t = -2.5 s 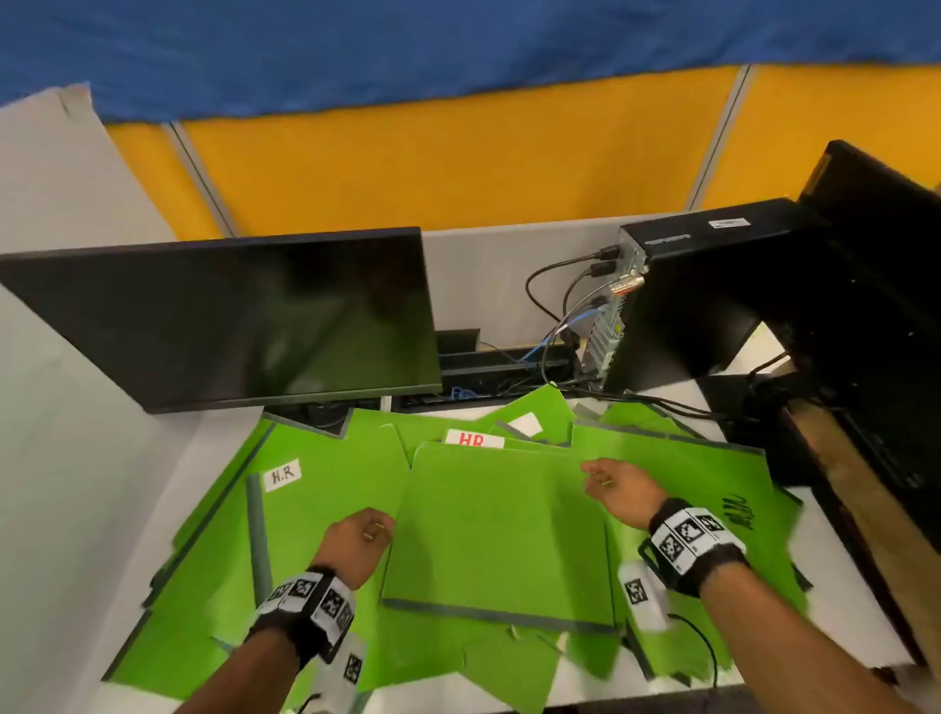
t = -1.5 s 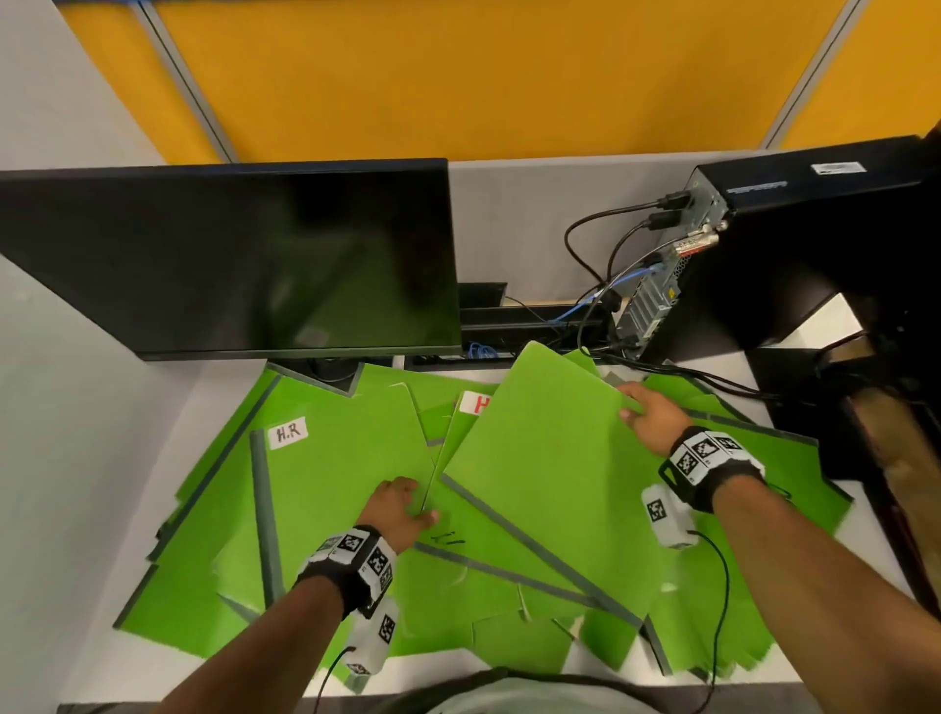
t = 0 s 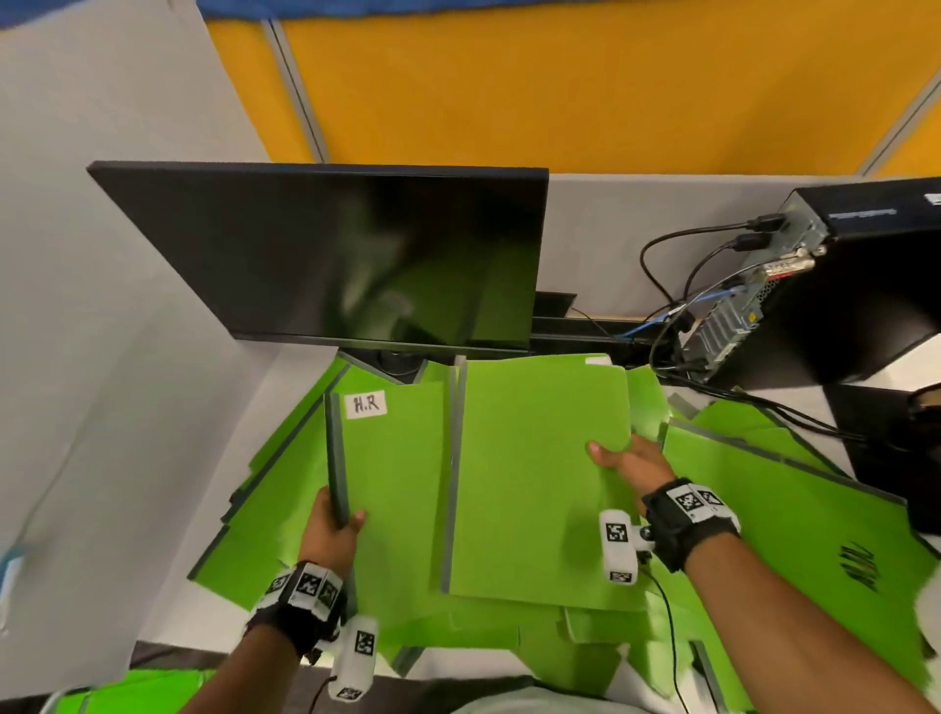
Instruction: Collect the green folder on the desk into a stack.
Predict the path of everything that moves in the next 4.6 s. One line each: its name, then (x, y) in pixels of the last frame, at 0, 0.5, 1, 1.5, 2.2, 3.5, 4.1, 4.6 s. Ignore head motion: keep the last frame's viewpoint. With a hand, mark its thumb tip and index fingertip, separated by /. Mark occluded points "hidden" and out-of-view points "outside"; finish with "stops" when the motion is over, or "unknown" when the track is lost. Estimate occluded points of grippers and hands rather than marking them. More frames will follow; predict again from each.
green folder with grey spine and small white tab: (541, 483) (502, 518) (655, 501) (835, 582) (772, 570) (703, 567) (702, 546) (746, 580)
green folder with black scribble: (794, 545) (794, 545) (794, 545) (721, 497) (695, 492) (668, 464) hidden hidden
green folder with grey spine: hidden hidden (521, 555) (521, 555) (521, 555) (521, 555) (521, 555) (523, 534)
left hand: (365, 513)/(344, 498) (409, 476)/(427, 484) (533, 480)/(524, 470) (687, 481)/(704, 440) (638, 506)/(614, 437) (609, 470)/(595, 451) (640, 464)/(631, 456) (544, 491)/(532, 435)
right hand: (585, 445)/(593, 431) (554, 476)/(574, 441) (718, 481)/(730, 464) (931, 595)/(935, 585) (868, 601)/(871, 598) (796, 578)/(812, 586) (788, 531)/(807, 545) (853, 580)/(861, 578)

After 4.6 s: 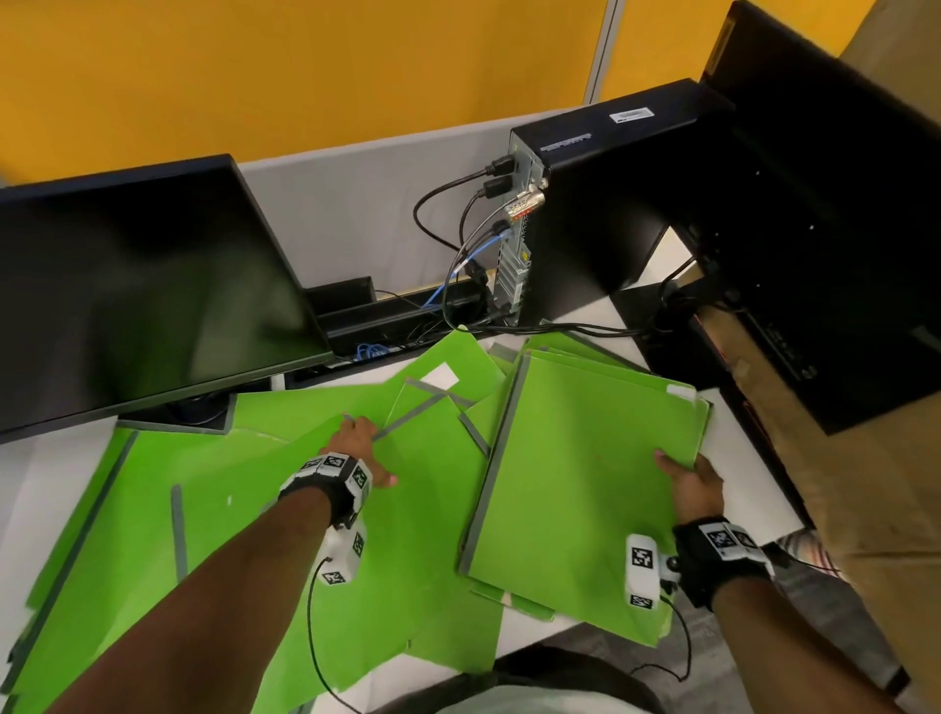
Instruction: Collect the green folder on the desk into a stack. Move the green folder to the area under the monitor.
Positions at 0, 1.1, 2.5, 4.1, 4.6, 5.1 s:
green folder with grey spine and small white tab: (585, 486) (429, 504) (379, 520) (394, 591) (401, 566) hidden
green folder with grey spine: hidden (615, 441) (579, 477) (364, 453) (283, 421) (406, 476)
left hand: (396, 483)/(373, 432) (376, 473)/(346, 441) (321, 493)/(305, 491) (306, 509)/(297, 491) (330, 508)/(307, 501) (308, 494)/(304, 493)
right hand: (653, 452)/(661, 447) (488, 426)/(497, 411) (617, 442)/(638, 398) (352, 405)/(315, 400) (352, 355)/(323, 330) (467, 429)/(482, 385)

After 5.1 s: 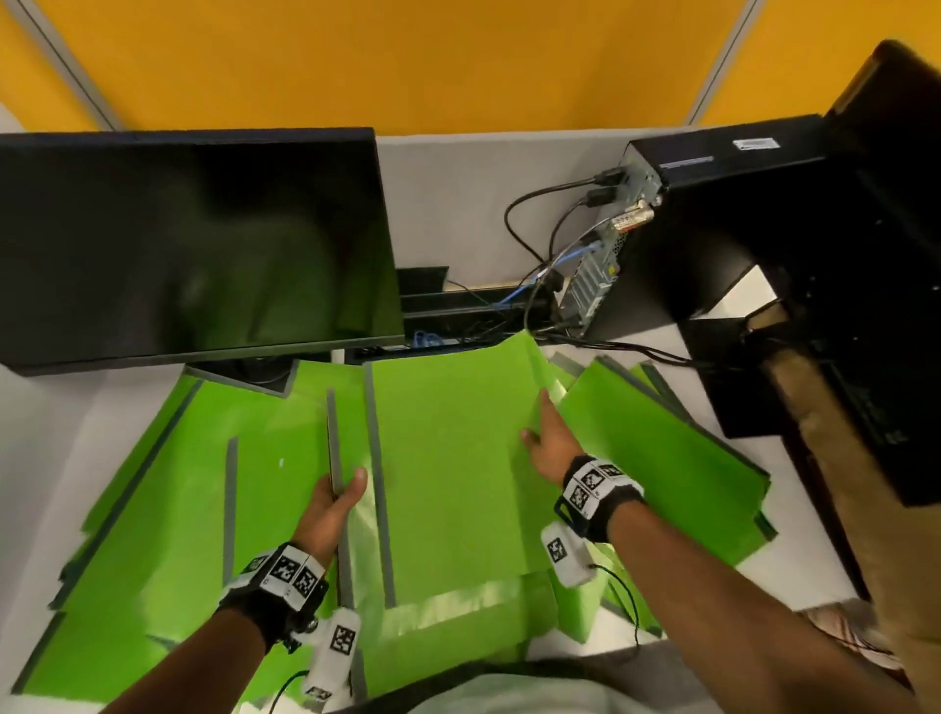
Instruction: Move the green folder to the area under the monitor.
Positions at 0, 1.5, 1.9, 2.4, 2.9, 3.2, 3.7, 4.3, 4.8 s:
green folder with grey spine: (463, 471) (434, 531) (433, 535) (437, 537) (439, 536) (429, 558) hidden hidden hidden
bunch of glossy green folders: (669, 456) (635, 507) (632, 492) (648, 498) (727, 406) (589, 427) (439, 507) (439, 526) (439, 527)
left hand: (364, 471)/(357, 470) (355, 469)/(344, 497) (350, 470)/(343, 503) (351, 473)/(341, 501) (351, 476)/(345, 505) (339, 470)/(329, 480) (313, 470)/(340, 473) (379, 520)/(332, 474) (383, 506)/(322, 458)
right hand: (524, 434)/(543, 393) (665, 493)/(689, 434) (678, 477)/(706, 416) (687, 456)/(711, 440) (733, 344)/(718, 302) (545, 388)/(514, 377) (363, 485)/(347, 485) (453, 409)/(470, 364) (469, 423)/(479, 379)

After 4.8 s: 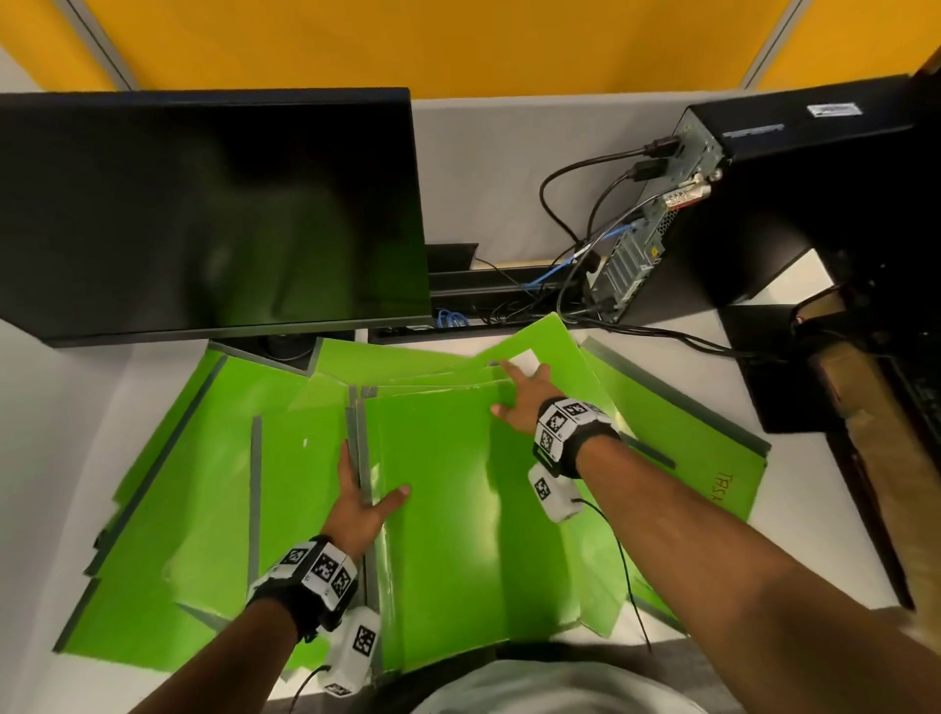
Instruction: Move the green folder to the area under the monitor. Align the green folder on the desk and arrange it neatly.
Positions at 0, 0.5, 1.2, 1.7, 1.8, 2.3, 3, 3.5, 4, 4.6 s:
bunch of glossy green folders: (463, 515) (453, 511) (437, 515) (442, 510) (443, 512) (438, 513) (399, 514) stops
bunch of green folders with torn edge: (603, 545) (622, 525) (647, 476) (649, 476) (654, 479) (762, 430) (674, 490) (635, 505) (640, 514) (645, 518)
left hand: (406, 489)/(345, 439) (391, 479)/(366, 467) (372, 479)/(345, 471) (364, 447)/(343, 471) (367, 452)/(344, 474) (370, 462)/(346, 473) (328, 473)/(303, 480) (325, 471)/(303, 490) stops
right hand: (494, 408)/(506, 362) (542, 410)/(551, 379) (671, 426)/(678, 397) (664, 426)/(693, 398) (668, 423)/(696, 399) (818, 400)/(829, 372) (704, 437)/(716, 411) (655, 445)/(675, 416) (655, 458)/(676, 421) (663, 467)/(684, 419)

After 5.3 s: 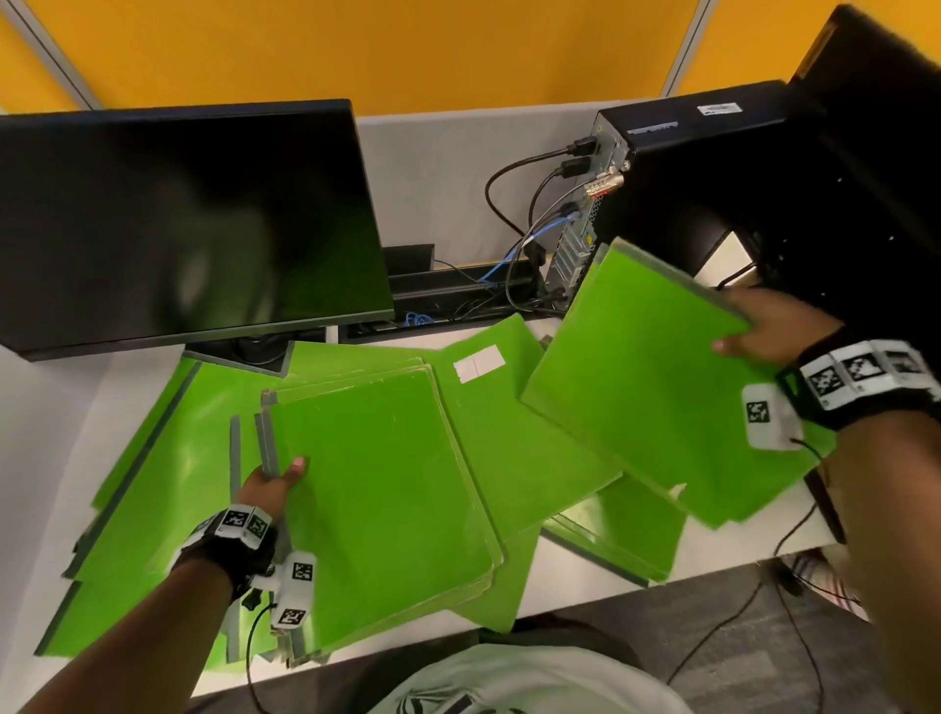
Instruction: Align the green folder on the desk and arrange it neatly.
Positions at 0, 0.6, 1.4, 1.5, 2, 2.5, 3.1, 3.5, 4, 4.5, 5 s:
bunch of green folders with torn edge: (669, 383) (504, 381) (393, 491) (395, 487) (368, 501) (381, 502) (383, 505) (384, 505) (386, 508) (386, 513) hidden
bunch of green folders with grey spines: (617, 523) (617, 523) (617, 523) (617, 523) (617, 523) (600, 472) (614, 483) (621, 495) (695, 375) (456, 431) (324, 478)
left hand: (307, 458)/(280, 481) (275, 438)/(279, 458) (300, 459)/(283, 470) (303, 458)/(279, 466) (308, 456)/(280, 466) (315, 458)/(278, 465) (317, 459)/(279, 467) (317, 459)/(279, 469) (318, 455)/(278, 468) (274, 450)/(274, 468) (269, 468)/(298, 473)
right hand: (708, 349)/(712, 307) (478, 345)/(472, 358) (372, 451)/(345, 406) (437, 423)/(464, 381) (427, 443)/(463, 428) (591, 404)/(604, 373) (616, 453)/(634, 387) (627, 422)/(631, 400) (728, 297)/(715, 266) (468, 363)/(434, 358) (320, 467)/(300, 469)

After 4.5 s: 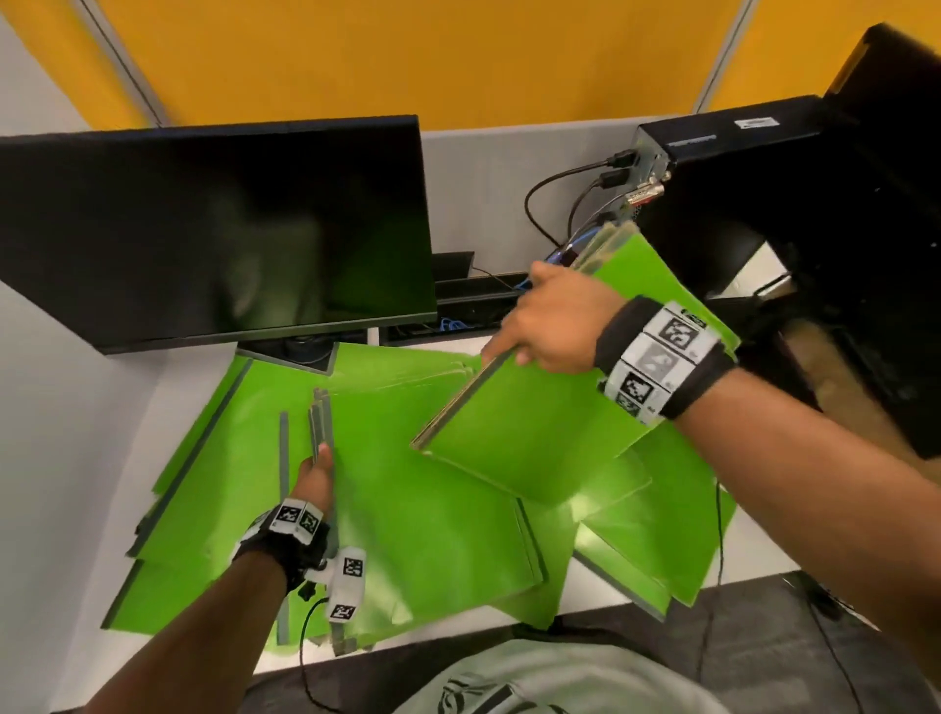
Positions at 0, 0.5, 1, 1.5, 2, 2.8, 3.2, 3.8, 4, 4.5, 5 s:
bunch of green folders with grey spines: (559, 390) (424, 461) (411, 461) (410, 486) (406, 479) (423, 493) (426, 500) (427, 495) (429, 497) (430, 502) (396, 525)
green folder with H.R corner label: (662, 523) (662, 523) (662, 523) (662, 523) (662, 523) (637, 475) (629, 512) (639, 511) (664, 487) (745, 343) (481, 453)
left hand: (324, 442)/(321, 461) (319, 459)/(345, 465) (325, 442)/(315, 459) (356, 456)/(322, 462) (352, 453)/(305, 434) (348, 447)/(314, 455) (359, 457)/(314, 459) (360, 458)/(316, 459) (360, 458)/(318, 459) (362, 458)/(318, 460) (351, 457)/(317, 459)
right hand: (518, 358)/(485, 354) (370, 459)/(349, 460) (469, 387)/(493, 358) (468, 444)/(480, 443) (454, 425)/(435, 372) (643, 450)/(668, 397) (629, 475)/(640, 422) (636, 458)/(645, 422) (662, 424)/(664, 398) (778, 306)/(764, 271) (491, 369)/(465, 363)

